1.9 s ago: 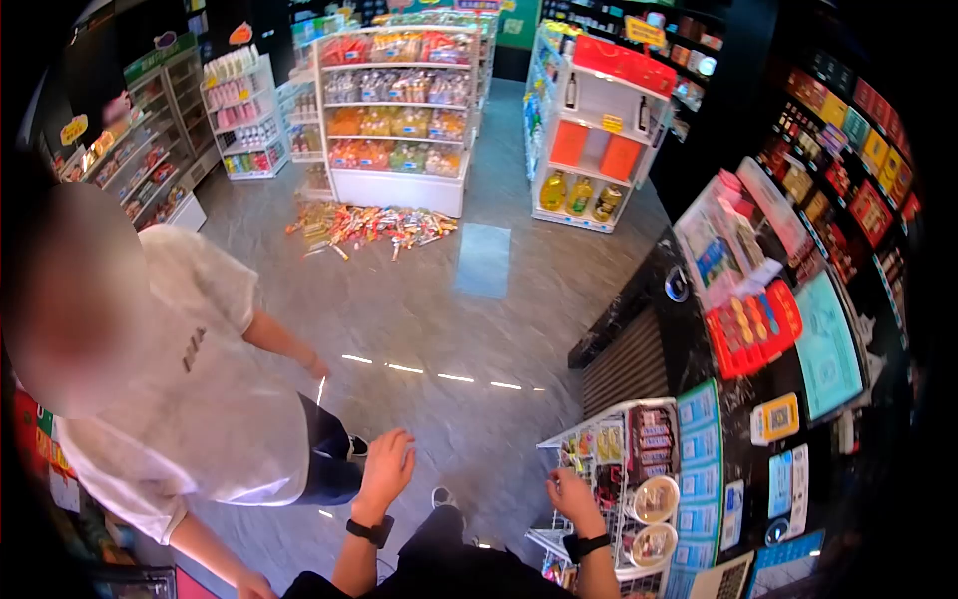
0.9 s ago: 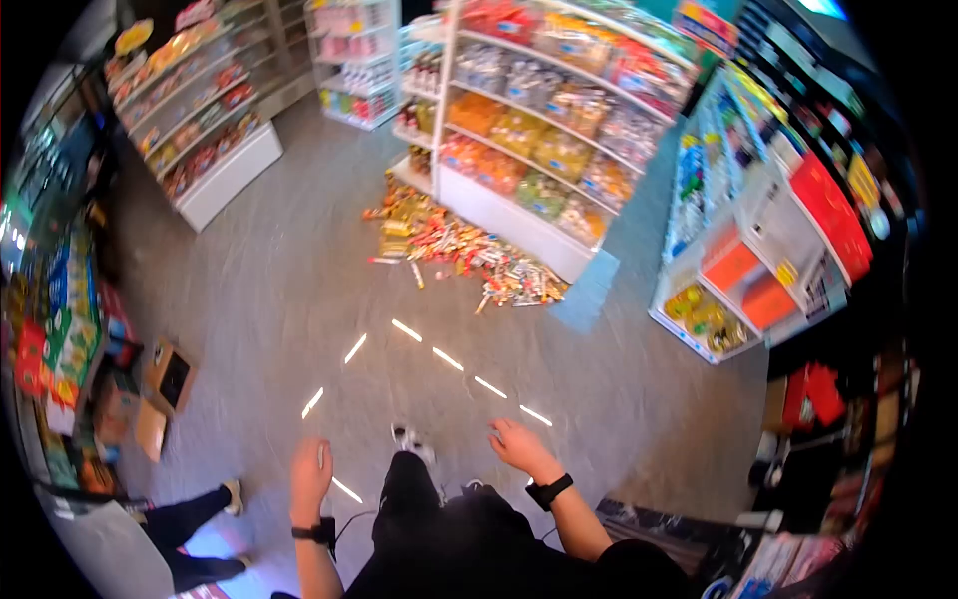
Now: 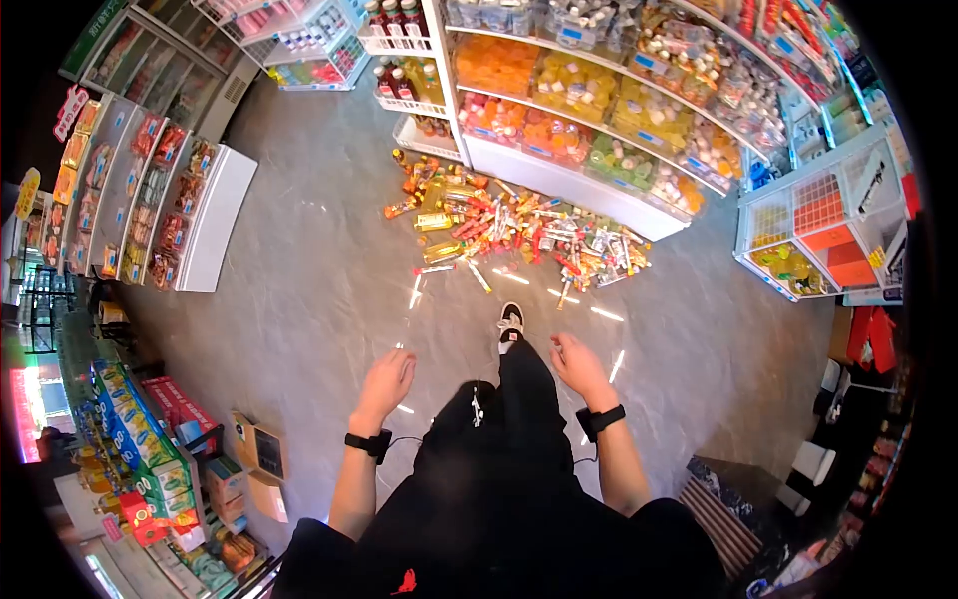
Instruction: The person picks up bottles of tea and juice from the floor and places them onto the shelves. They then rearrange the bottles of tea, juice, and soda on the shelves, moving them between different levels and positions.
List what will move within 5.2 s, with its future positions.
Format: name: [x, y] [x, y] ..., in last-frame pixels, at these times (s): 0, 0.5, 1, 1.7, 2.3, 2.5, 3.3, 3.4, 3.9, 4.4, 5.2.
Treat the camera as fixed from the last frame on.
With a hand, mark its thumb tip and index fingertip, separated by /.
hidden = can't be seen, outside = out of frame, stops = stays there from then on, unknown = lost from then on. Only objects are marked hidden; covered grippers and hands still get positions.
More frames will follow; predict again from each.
yellow tea bottle with green neck label: [442, 252] [442, 252] [442, 252] [445, 255] [439, 229] [425, 203] [260, 129] [248, 126] [247, 61] [276, 20] [290, 9]
left hand: [413, 361]/[412, 357] [328, 271]/[329, 269] [348, 220]/[350, 220] [356, 241]/[357, 240] [350, 225]/[352, 224] [339, 204]/[342, 203] [223, 128]/[226, 119] [213, 134]/[216, 125] [214, 84]/[217, 77] [237, 33]/[240, 28] outside
right hand: [552, 347]/[554, 338] [451, 257]/[455, 251] [446, 256]/[454, 251] [448, 240]/[472, 251] [431, 230]/[452, 222] [418, 204]/[445, 195] [249, 128]/[279, 103] [234, 129]/[261, 106] [237, 65]/[257, 45] [268, 22]/[287, 5] [283, 8]/outside

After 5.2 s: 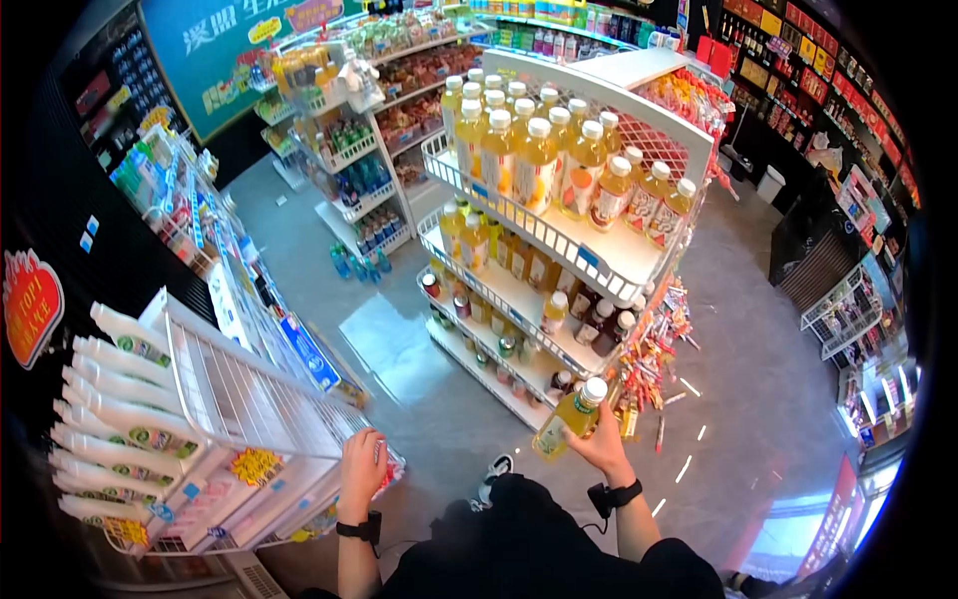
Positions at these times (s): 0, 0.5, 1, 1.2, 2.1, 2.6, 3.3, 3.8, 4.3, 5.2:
yellow tea bottle with green neck label: [569, 419] [551, 361] [509, 321] [498, 325] [515, 335] [502, 335] [497, 339] [520, 377] [486, 405] [507, 421]
left hand: [383, 442]/[380, 434] [387, 350]/[387, 340] [401, 288]/[405, 281] [398, 288]/[400, 281] [400, 271]/[403, 267] [388, 278]/[389, 277] [395, 287]/[397, 283] [416, 353]/[416, 348] [404, 397]/[403, 392] [430, 415]/[430, 410]
right hand: [563, 428]/[584, 387] [542, 377]/[567, 344] [501, 331]/[537, 312] [492, 335]/[528, 316] [505, 346]/[543, 326] [495, 345]/[527, 321] [490, 350]/[523, 328] [510, 394]/[534, 368] [482, 417]/[502, 400] [503, 432]/[516, 413]

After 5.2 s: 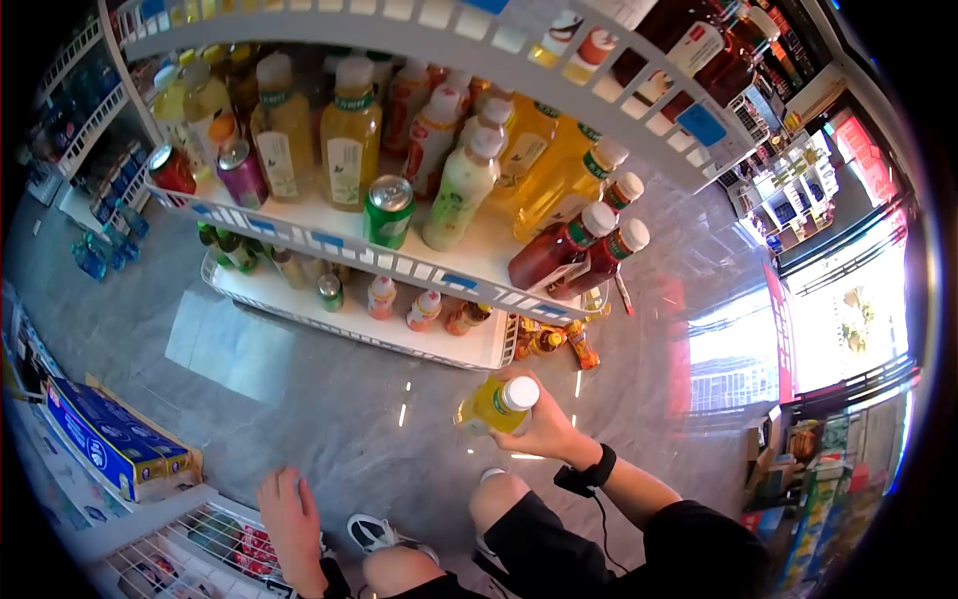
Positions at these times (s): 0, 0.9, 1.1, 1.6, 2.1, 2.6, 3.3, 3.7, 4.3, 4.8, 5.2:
yellow tea bottle with green neck label: [495, 406] [579, 293] [571, 248] [577, 195] [536, 207] [557, 213] [567, 194] stops
dark tea bottle with white cap: [557, 250] [557, 250] [557, 250] [557, 250] [557, 250] [557, 250] [567, 244] [712, 103] outside [691, 45] [692, 57]
dark tea bottle with white cap: [602, 261] [602, 261] [602, 261] [602, 261] [602, 261] [602, 261] [641, 260] [815, 184] [775, 69] [761, 87] [769, 72]
left hand: [302, 482]/[292, 469] [562, 357]/[523, 249] [561, 325]/[522, 223] [572, 245]/[541, 157] [541, 240]/[502, 176] [546, 228]/[526, 174] [610, 245]/[592, 194] [818, 58]/outside outside [758, 7]/outside [764, 23]/outside
right hand: [493, 432]/[499, 373] [581, 349]/[569, 245] [582, 306]/[588, 194] [647, 249]/[664, 236] [648, 275]/[673, 256] [624, 275]/[649, 244] [652, 268]/[669, 238] [852, 161]/[840, 140] [797, 32]/[791, 38] [794, 61]/[783, 47] [797, 46]/[784, 21]

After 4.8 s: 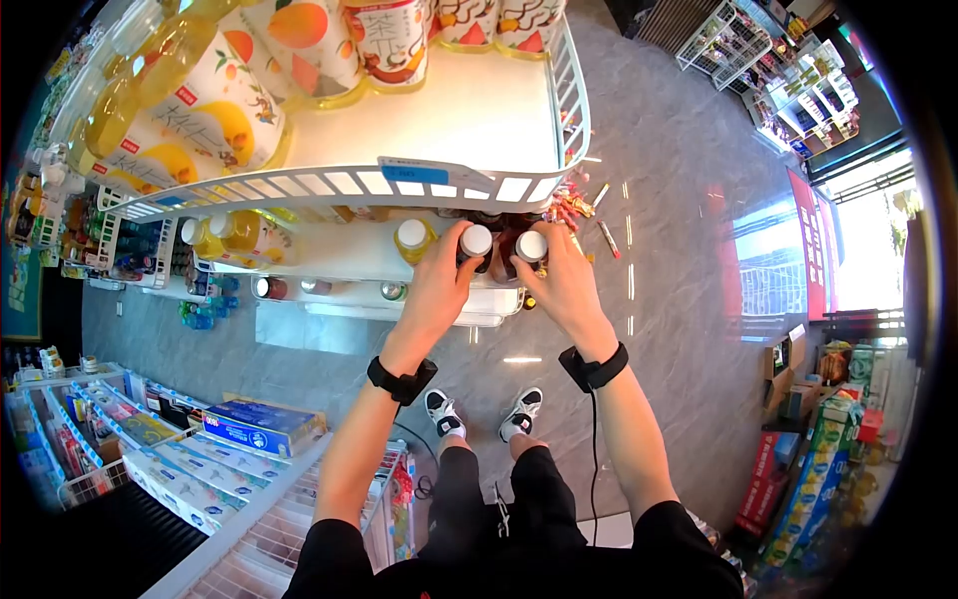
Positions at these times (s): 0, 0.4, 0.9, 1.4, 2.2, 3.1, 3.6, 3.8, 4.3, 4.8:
dark tea bottle with white cap: [516, 280] [516, 280] [516, 280] [516, 280] [563, 296] [425, 255] [432, 240] [433, 235] [428, 234] [441, 226]
small yellow drink bottle with red and white label: [415, 241] [415, 241] [415, 241] [415, 241] [415, 241] [415, 241] [411, 236] [373, 233] [355, 234] [355, 234]
left hand: [480, 258]/[468, 222] [491, 258]/[475, 222] [483, 266]/[457, 228] [439, 302]/[428, 306] [344, 325]/[326, 329] [340, 269]/[309, 230] [395, 238]/[387, 214] [368, 233]/[349, 209] [319, 253]/[299, 218] [272, 317]/[255, 290]
right hand: [526, 259]/[541, 226] [523, 255]/[535, 215] [527, 265]/[552, 228] [531, 267]/[538, 258] [557, 288]/[577, 268] [412, 252]/[441, 215] [418, 239]/[450, 195] [421, 237]/[452, 200] [438, 216]/[445, 204] [442, 268]/[440, 238]

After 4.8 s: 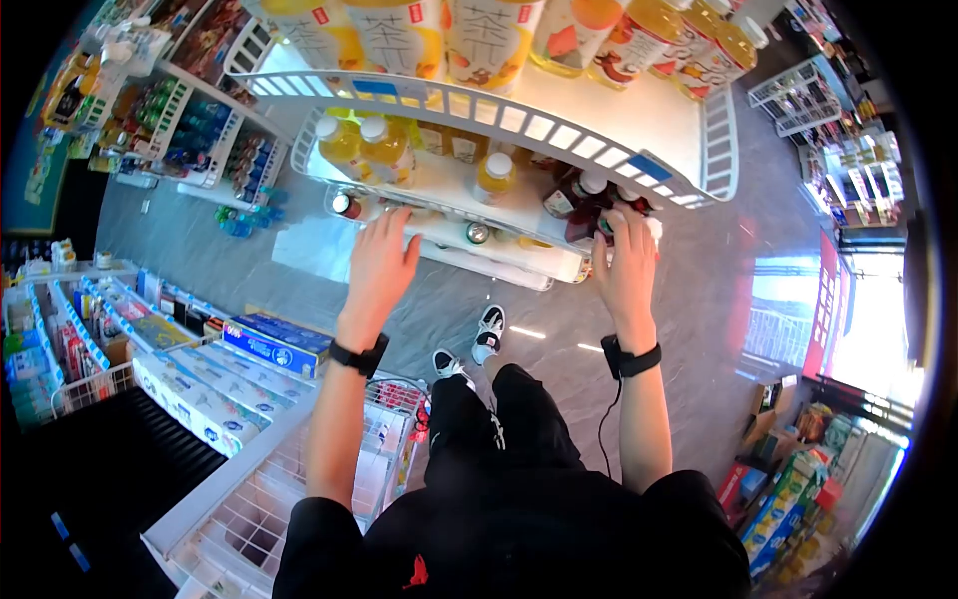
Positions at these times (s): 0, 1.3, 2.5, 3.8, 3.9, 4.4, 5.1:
left hand: [417, 233]/[408, 204] [366, 413]/[353, 401] [443, 391]/[437, 379] [457, 317]/[452, 312] [460, 321]/[456, 315] [469, 330]/[463, 325] [316, 335]/[308, 325]
right hand: [599, 232]/[607, 209] [662, 351]/[676, 330] [684, 384]/[694, 367] [593, 288]/[598, 276] [593, 290]/[598, 278] [604, 314]/[605, 304] [362, 149]/[371, 105]

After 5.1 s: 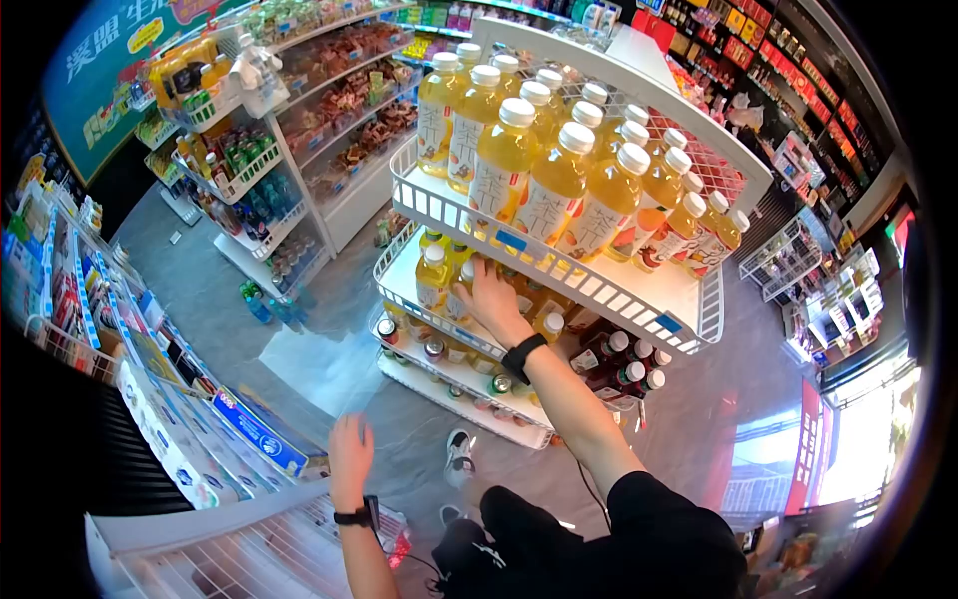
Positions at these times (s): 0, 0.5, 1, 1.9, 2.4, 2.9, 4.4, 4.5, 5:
large yellow fruit tea bottle: [465, 292] [498, 319] [470, 195] [449, 127] [452, 137] [452, 137] [452, 137] [452, 137] hidden
large yellow fruit tea bottle: [433, 279] [436, 274] [367, 251] [423, 106] [428, 113] [431, 113] [370, 119] [370, 119] hidden
left hand: [368, 424]/[361, 413] [438, 273]/[441, 240] [344, 230]/[358, 196] [426, 41]/[442, 18] [439, 46]/[457, 24] [439, 44]/[457, 27] [330, 374]/[320, 379] [337, 415]/[329, 419] [370, 468]/[365, 469]
right hand: [459, 282]/[476, 250] [504, 309]/[517, 278] [479, 158]/[496, 108] [453, 76]/[470, 58] [556, 106]/[572, 101] [632, 149]/[649, 144] [601, 403]/[607, 392] [591, 429]/[597, 415] [582, 462]/[585, 447]

